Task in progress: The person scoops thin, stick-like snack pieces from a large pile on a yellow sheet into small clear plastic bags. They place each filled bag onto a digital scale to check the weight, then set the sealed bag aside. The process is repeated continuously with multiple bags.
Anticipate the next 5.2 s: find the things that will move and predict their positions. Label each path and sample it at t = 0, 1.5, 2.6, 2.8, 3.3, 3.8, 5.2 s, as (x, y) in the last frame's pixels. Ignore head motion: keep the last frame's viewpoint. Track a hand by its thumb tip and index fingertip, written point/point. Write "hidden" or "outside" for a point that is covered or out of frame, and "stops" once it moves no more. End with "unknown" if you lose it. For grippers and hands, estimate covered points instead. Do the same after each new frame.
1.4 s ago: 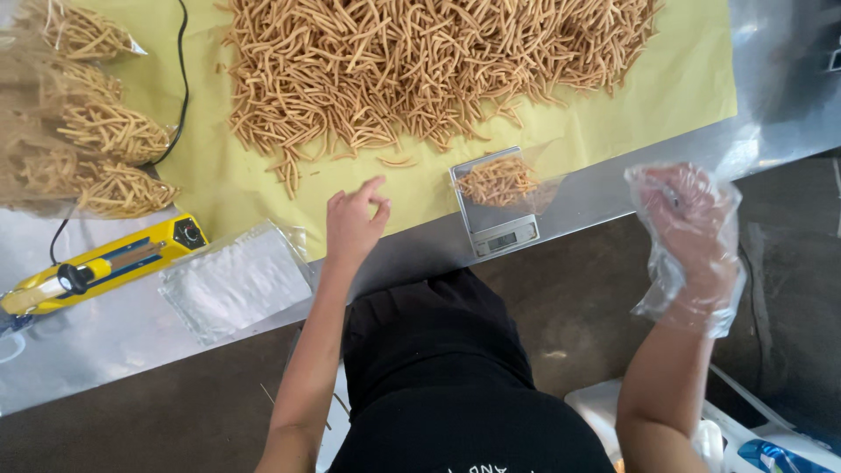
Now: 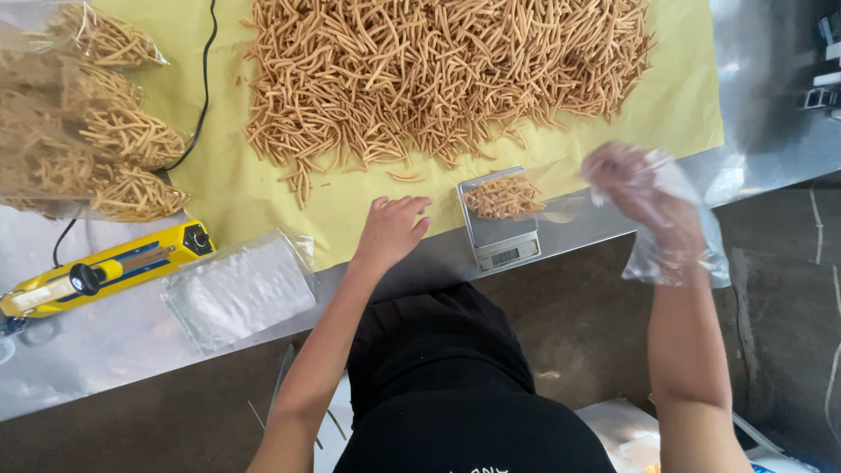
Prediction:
clear plastic bag of snack sticks: (505, 198) (263, 133) (146, 162) stops
left hand: (428, 219)/(429, 201) (231, 157)/(224, 105) (223, 322)/(235, 278) (256, 333)/(270, 287) (262, 329)/(284, 271) (376, 326)/(368, 332) (273, 279)/(262, 274)
right hand: (585, 174)/(585, 159) (540, 178)/(545, 159) (482, 216)/(487, 190) (482, 216)/(485, 190) (463, 216)/(465, 188) (459, 195)/(461, 169) (494, 127)/(482, 140)

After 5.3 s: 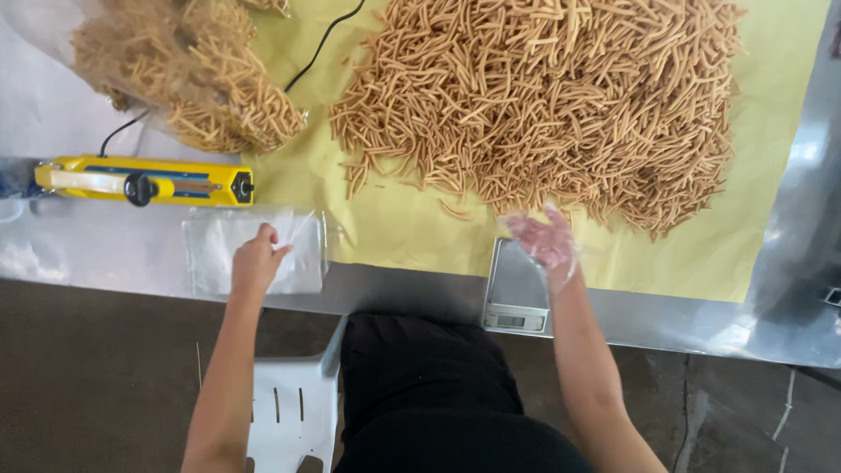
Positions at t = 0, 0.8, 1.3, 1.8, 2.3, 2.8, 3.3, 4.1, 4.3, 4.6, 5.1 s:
clear plastic bag of snack sticks: (286, 239) (408, 176) (445, 157) (457, 169) (453, 176) (462, 179) (463, 177) (474, 182) (473, 176) (449, 172) (470, 180)
handful of snack sticks: hidden (522, 166) (547, 143) (554, 165) (525, 177) hidden hidden hidden hidden hidden hidden
handful of snack sticks: hidden hidden hidden hidden hidden hidden hidden (559, 161) (580, 168) (509, 181) (486, 176)
left hand: (291, 245)/(274, 240) (428, 207)/(430, 205) (450, 188)/(466, 149) (495, 200)/(500, 159) (482, 213)/(486, 158) (467, 205)/(457, 137) (444, 199)/(465, 156) (469, 218)/(462, 148) (485, 214)/(469, 145) (484, 205)/(468, 148) (465, 213)/(459, 154)
right hand: (547, 207)/(522, 216) (551, 161)/(523, 147) (588, 146)/(559, 127) (619, 168)/(595, 136) (581, 179)/(579, 143) (552, 172)/(539, 141) (487, 192)/(454, 190) (599, 165)/(576, 137) (618, 179)/(598, 140) (562, 178)/(549, 151) (542, 169)/(530, 136)

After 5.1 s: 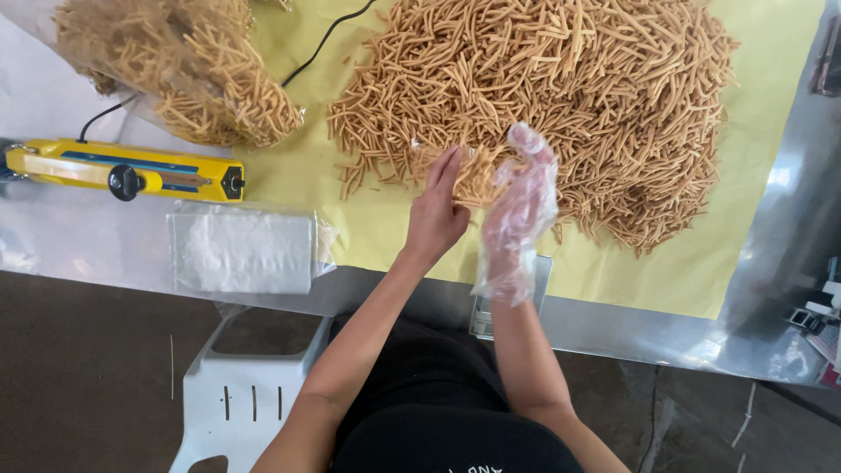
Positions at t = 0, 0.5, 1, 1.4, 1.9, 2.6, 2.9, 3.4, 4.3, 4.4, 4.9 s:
clear plastic bag of snack sticks: (467, 176) (433, 198) (443, 204) (453, 219) (540, 278) (547, 292) (542, 292) (555, 300) stops
left hand: (459, 209)/(456, 149) (428, 212)/(428, 174) (443, 227)/(453, 185) (435, 238)/(450, 196) (531, 297)/(568, 261) (552, 325)/(577, 303) (565, 325)/(586, 310) (504, 276)/(516, 251) (464, 264)/(475, 241) (467, 260)/(477, 238) (488, 275)/(498, 255)
right hand: (539, 170)/(529, 136) (520, 212)/(504, 202) (500, 272)/(505, 257) (501, 286)/(511, 272) (530, 324)/(537, 310) (462, 285)/(455, 272) (458, 255)/(449, 239) (440, 256)/(433, 238) (448, 246)/(451, 238) (451, 251)/(454, 244) (551, 304)/(557, 296)

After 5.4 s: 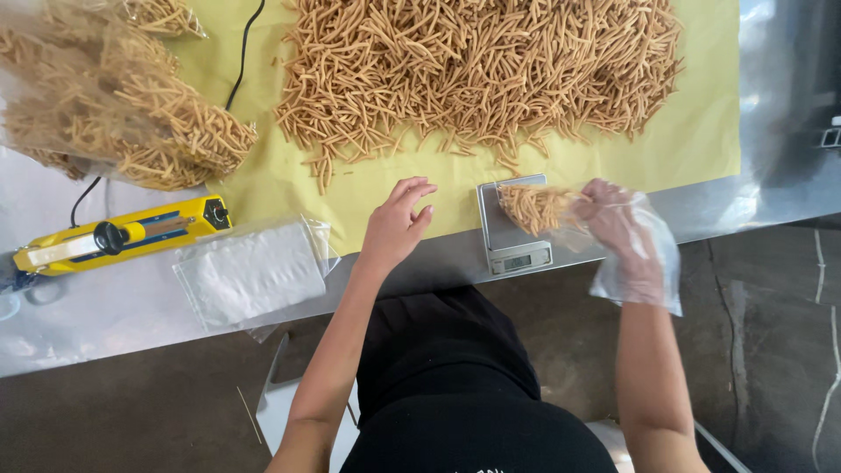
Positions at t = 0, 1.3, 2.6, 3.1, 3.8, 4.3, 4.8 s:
clear plastic bag of snack sticks: (537, 209) (537, 209) (488, 198) hidden hidden hidden hidden
left hand: (432, 212)/(435, 189) (470, 222)/(474, 202) (453, 199)/(487, 171) unknown
right hand: (577, 202)/(585, 199) (671, 186)/(707, 152) (655, 219)/(665, 216) (553, 165)/(559, 161) (500, 152)/(507, 150) (514, 170)/(519, 166) (607, 137)/(581, 142)

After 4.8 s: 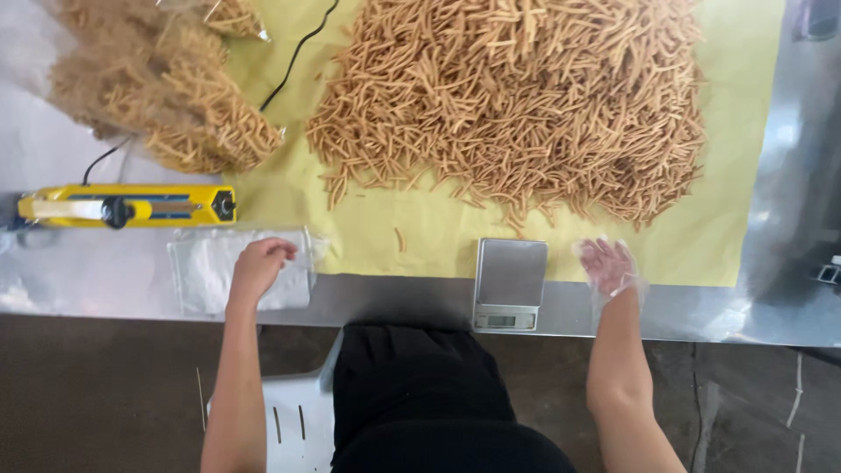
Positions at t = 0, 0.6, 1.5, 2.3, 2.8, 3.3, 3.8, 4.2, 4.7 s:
clear plastic bag of snack sticks: (279, 252) (421, 134) (456, 140) (410, 137) (404, 130) (416, 145) (416, 181) (400, 204) (408, 211)
handful of snack sticks: hidden (532, 178) (549, 144) hidden hidden hidden hidden hidden hidden
handful of snack sticks: hidden hidden hidden hidden (478, 139) (501, 140) (521, 136) (460, 180) hidden
left hand: (284, 250)/(292, 248) (410, 150)/(404, 143) (473, 171)/(481, 133) (420, 168)/(410, 122) (418, 183)/(414, 136) (416, 172)/(436, 139) (417, 208)/(413, 155) (415, 215)/(412, 172) (419, 223)/(417, 174)
right hand: (619, 231)/(595, 229) (543, 167)/(528, 157) (576, 141)/(569, 115) (490, 216)/(453, 212) (502, 136)/(476, 122) (551, 146)/(519, 113) (566, 106)/(548, 112) (520, 152)/(498, 154) (507, 152)/(499, 153)

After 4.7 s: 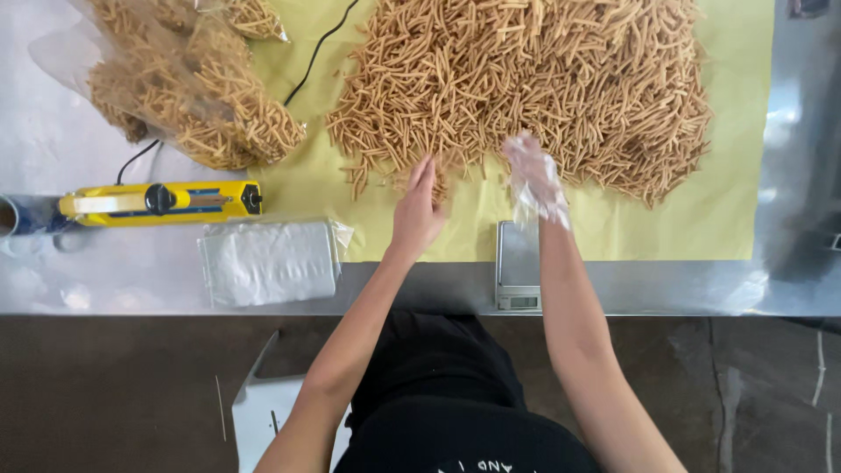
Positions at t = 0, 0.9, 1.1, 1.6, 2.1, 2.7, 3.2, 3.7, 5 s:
clear plastic bag of snack sticks: (434, 188) (576, 236) (569, 233) (590, 235) stops
left hand: (439, 206)/(436, 158) (558, 278)/(577, 239) (560, 280)/(576, 249) (498, 262)/(505, 237) (421, 252)/(422, 229) (572, 289)/(594, 275) (555, 281)/(568, 272) (525, 270)/(535, 260) (501, 259)/(509, 247)
right hand: (521, 136)/(513, 139) (579, 305)/(571, 302) (542, 302)/(534, 298) (440, 252)/(436, 229) (423, 256)/(422, 249) (462, 235)/(461, 219) (554, 265)/(557, 257) (564, 263)/(566, 256) (615, 278)/(618, 268)

